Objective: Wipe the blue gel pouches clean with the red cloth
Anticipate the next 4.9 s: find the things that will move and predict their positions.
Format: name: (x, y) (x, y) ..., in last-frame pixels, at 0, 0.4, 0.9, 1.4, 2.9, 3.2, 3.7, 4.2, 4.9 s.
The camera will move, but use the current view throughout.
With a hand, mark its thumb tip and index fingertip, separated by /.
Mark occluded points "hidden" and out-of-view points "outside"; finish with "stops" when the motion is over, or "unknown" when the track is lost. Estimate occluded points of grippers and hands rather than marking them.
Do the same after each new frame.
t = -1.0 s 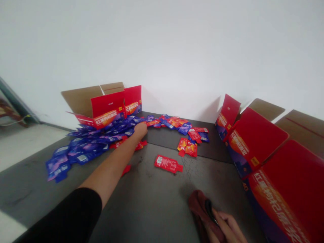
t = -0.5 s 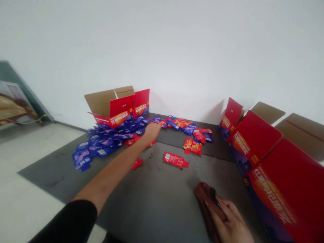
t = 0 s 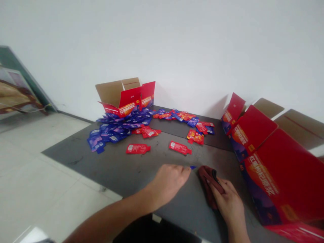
dark red cloth: (209, 184) (209, 183) (216, 179) (191, 169) (185, 170) (174, 173) (205, 161) (216, 163) (214, 165)
blue gel pouch: (190, 169) (186, 184) (183, 186) (182, 186) (181, 188) (178, 192) (183, 186) (186, 188) (189, 195)
left hand: (183, 175)/(190, 171) (186, 210)/(188, 190) (178, 218)/(181, 202) (177, 232)/(179, 203) (176, 227)/(178, 203) (176, 227)/(178, 204) (183, 206)/(182, 194) (195, 185)/(193, 174) (179, 233)/(187, 210)
right hand: (211, 183)/(212, 177) (211, 182)/(212, 176) (216, 180)/(219, 176) (193, 173)/(192, 165) (185, 172)/(186, 164) (179, 180)/(178, 170) (207, 163)/(209, 156) (217, 164)/(219, 160) (216, 165)/(217, 159)

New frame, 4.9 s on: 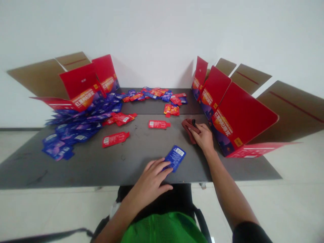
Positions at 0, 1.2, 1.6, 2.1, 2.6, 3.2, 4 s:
dark red cloth: (190, 129) (178, 140) (171, 148) (163, 154) (159, 159) (194, 131) (198, 133)
blue gel pouch: (174, 159) (173, 158) (172, 161) (169, 164) (175, 155) (177, 157) (180, 153)
left hand: (171, 187)/(174, 170) (170, 184)/(174, 175) (171, 184)/(173, 175) (171, 184)/(173, 175) (171, 184)/(173, 175) (181, 169)/(175, 155) (184, 162)/(173, 150)
right hand: (191, 128)/(192, 123) (178, 144)/(178, 137) (171, 150)/(170, 142) (165, 157)/(163, 149) (166, 158)/(163, 149) (195, 135)/(197, 128) (199, 134)/(201, 128)

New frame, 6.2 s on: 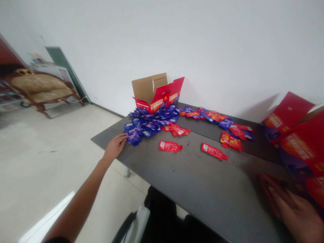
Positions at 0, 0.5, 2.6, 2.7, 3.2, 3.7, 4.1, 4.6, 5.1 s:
dark red cloth: hidden (272, 192) (250, 175) (251, 175) (265, 180) (267, 180) (268, 182) (215, 183) (222, 169)
blue gel pouch: (248, 135) (248, 135) hidden (256, 133) (264, 158) (221, 187) (218, 189) (211, 195) (215, 187)

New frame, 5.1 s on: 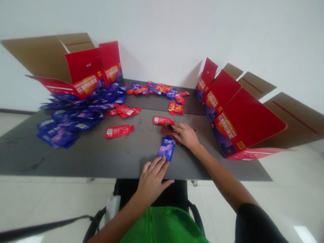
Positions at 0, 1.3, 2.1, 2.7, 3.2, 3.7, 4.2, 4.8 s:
dark red cloth: (170, 132) (162, 140) (156, 153) (162, 141) (162, 140) (159, 149) (187, 122) (190, 124)
left hand: (172, 178)/(169, 163) (174, 180)/(169, 163) (174, 180)/(168, 164) (174, 180)/(169, 163) (173, 180)/(169, 163) (174, 181)/(169, 164) (170, 152)/(167, 143) (171, 149)/(165, 143)
right hand: (171, 135)/(170, 129) (165, 143)/(163, 137) (162, 152)/(158, 145) (165, 145)/(163, 138) (164, 144)/(162, 138) (163, 150)/(160, 143) (188, 125)/(188, 119) (191, 124)/(191, 119)

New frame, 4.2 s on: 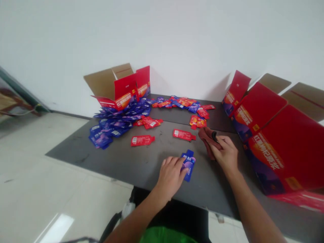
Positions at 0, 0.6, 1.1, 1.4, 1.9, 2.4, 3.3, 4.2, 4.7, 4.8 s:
dark red cloth: (209, 140) (213, 143) (209, 144) (209, 145) (211, 144) (209, 144) (198, 148) (189, 146) stops
blue gel pouch: (187, 165) (186, 162) (101, 138) (97, 138) (97, 138) (97, 138) hidden hidden hidden hidden
blue gel pouch: (194, 107) (194, 107) (194, 107) (194, 107) (194, 107) (194, 107) (194, 107) (199, 105) stops
left hand: (187, 171)/(186, 160) (189, 168)/(183, 159) (102, 134)/(105, 130) (86, 135)/(91, 133) (93, 133)/(97, 133) (90, 135)/(96, 132) (166, 119)/(164, 126) (200, 110)/(199, 106) (203, 107)/(201, 104) (203, 105)/(201, 103)
right hand: (211, 143)/(211, 137) (214, 143)/(215, 137) (210, 144)/(211, 141) (209, 145)/(210, 142) (210, 144)/(213, 143) (209, 144)/(212, 143) (200, 148)/(198, 143) (192, 152)/(190, 144) stops

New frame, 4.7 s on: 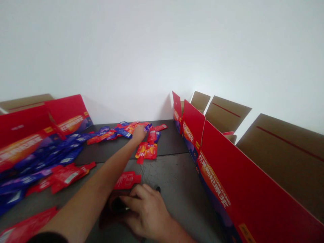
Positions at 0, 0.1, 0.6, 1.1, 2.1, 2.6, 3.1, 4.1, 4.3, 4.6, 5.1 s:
dark red cloth: (115, 208) (118, 207) (141, 194) (153, 190) outside outside outside outside (83, 239) outside (87, 240)
blue gel pouch: (147, 128) (146, 126) (120, 166) outside outside outside outside outside outside outside outside
left hand: (151, 130)/(149, 127) (149, 128)/(147, 126) (115, 159)/(121, 163) outside outside outside outside outside outside outside outside
right hand: (119, 222)/(118, 201) (120, 219)/(119, 200) (140, 189)/(138, 180) (152, 190)/(155, 178) outside outside outside outside outside/(86, 229) outside/(88, 238) outside/(90, 231)

